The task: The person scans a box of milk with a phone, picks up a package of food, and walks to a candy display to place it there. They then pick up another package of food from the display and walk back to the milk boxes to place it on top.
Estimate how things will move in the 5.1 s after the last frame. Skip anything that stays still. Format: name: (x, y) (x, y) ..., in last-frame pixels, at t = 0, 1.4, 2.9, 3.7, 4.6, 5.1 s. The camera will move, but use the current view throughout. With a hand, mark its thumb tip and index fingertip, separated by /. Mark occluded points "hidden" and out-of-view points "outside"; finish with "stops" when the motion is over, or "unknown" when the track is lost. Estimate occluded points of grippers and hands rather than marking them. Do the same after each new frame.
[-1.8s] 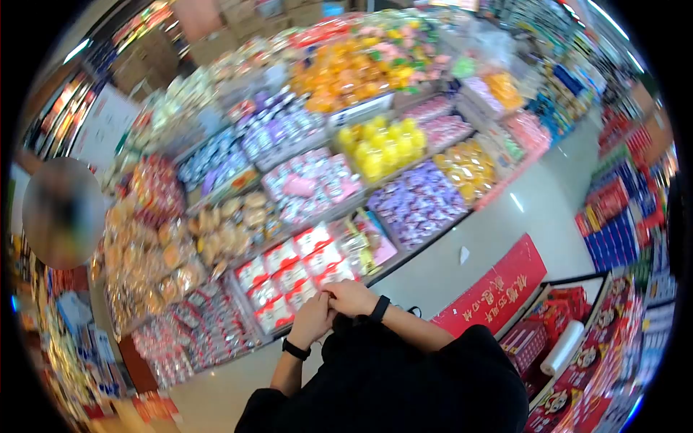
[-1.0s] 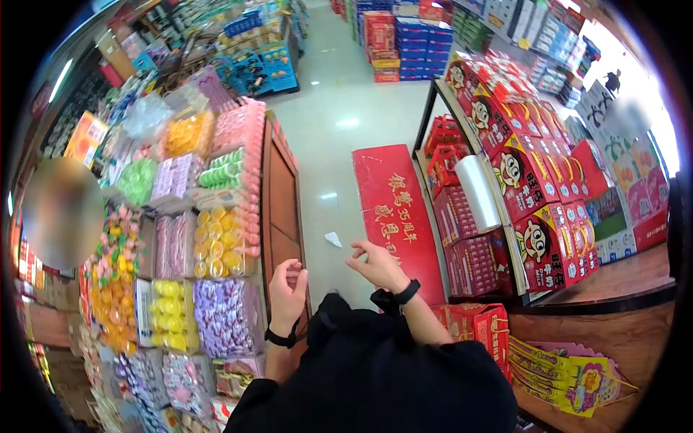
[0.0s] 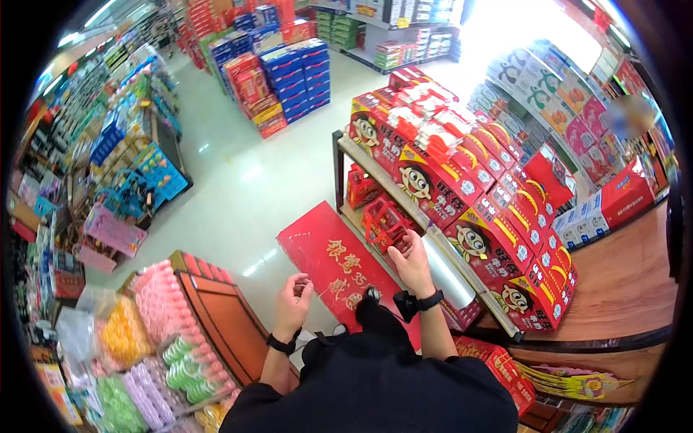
red and white snack packet: (439, 141) (442, 124) (414, 379) outside outside outside
left hand: (310, 282)/(306, 274) (425, 131)/(429, 124) (416, 372)/(408, 373) outside outside outside
right hand: (390, 246)/(408, 228) (451, 142)/(452, 148) (405, 406)/(396, 404) outside outside outside

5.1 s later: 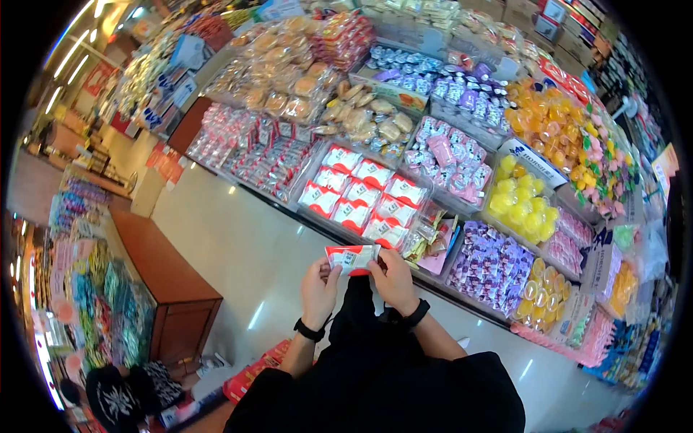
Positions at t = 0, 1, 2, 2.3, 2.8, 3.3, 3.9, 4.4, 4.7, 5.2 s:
red and white snack packet: (352, 259) (356, 214) stops
left hand: (338, 264)/(332, 257) (342, 208)/(336, 208) (485, 406)/(491, 405) outside outside outside outside outside unknown
right hand: (372, 260)/(375, 256) (371, 219)/(383, 217) (488, 405)/(493, 397) outside/(497, 431) outside outside outside outside outside outside

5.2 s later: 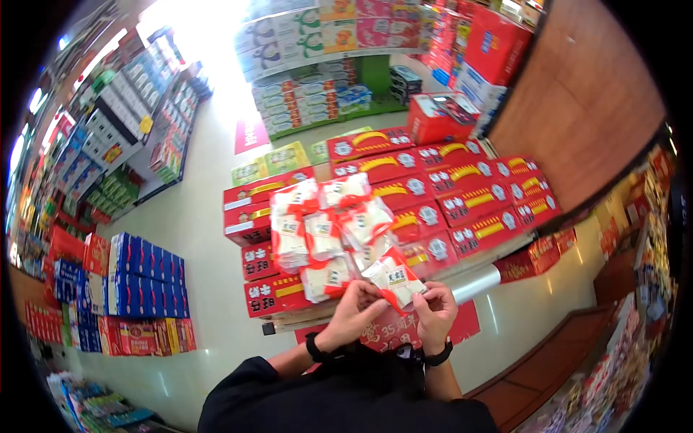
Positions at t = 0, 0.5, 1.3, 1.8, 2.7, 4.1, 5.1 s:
red and white snack packet: (394, 280) (502, 347) (548, 415) (583, 388) (615, 346) (609, 370) hidden
left hand: (383, 300)/(376, 289) (501, 341)/(500, 343) (559, 414)/(549, 415) (591, 383)/(584, 385) (620, 339)/(618, 337) (608, 365)/(608, 368) (587, 394)/(586, 396)
right hand: (415, 292)/(425, 292) (527, 352)/(537, 340) (551, 424)/(551, 423) (584, 396)/(582, 396) (615, 356)/(613, 359) (608, 373)/(603, 380) (575, 401)/(571, 400)

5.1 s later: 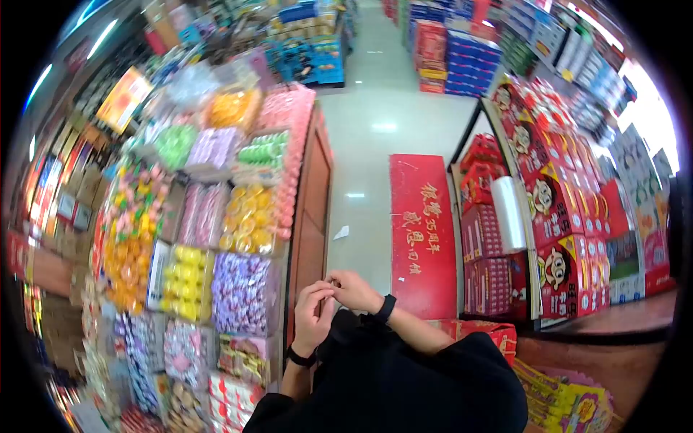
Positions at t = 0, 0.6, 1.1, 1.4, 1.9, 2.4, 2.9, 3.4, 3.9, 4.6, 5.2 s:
red and white snack packet: hidden hidden (531, 98) (531, 98) (531, 98) (534, 99) (530, 97) (525, 115) (489, 162) (402, 311) (313, 397)
left hand: (331, 296)/(331, 290) (401, 183)/(401, 178) (445, 131)/(445, 126) (478, 104)/(477, 98) (506, 93)/(506, 87) (527, 87)/(529, 86) (524, 87)/(525, 85) (523, 100)/(532, 105) (499, 146)/(492, 155) (419, 310)/(410, 304) (323, 395)/(333, 386)
right hand: (325, 285)/(328, 284) (390, 189)/(393, 184) (436, 129)/(437, 126) (469, 102)/(472, 97) (518, 93)/(524, 95) (537, 97)/(544, 104) (536, 95)/(539, 98) (531, 110)/(532, 116) (491, 160)/(490, 166) (385, 318)/(388, 322) (291, 407)/(290, 404)

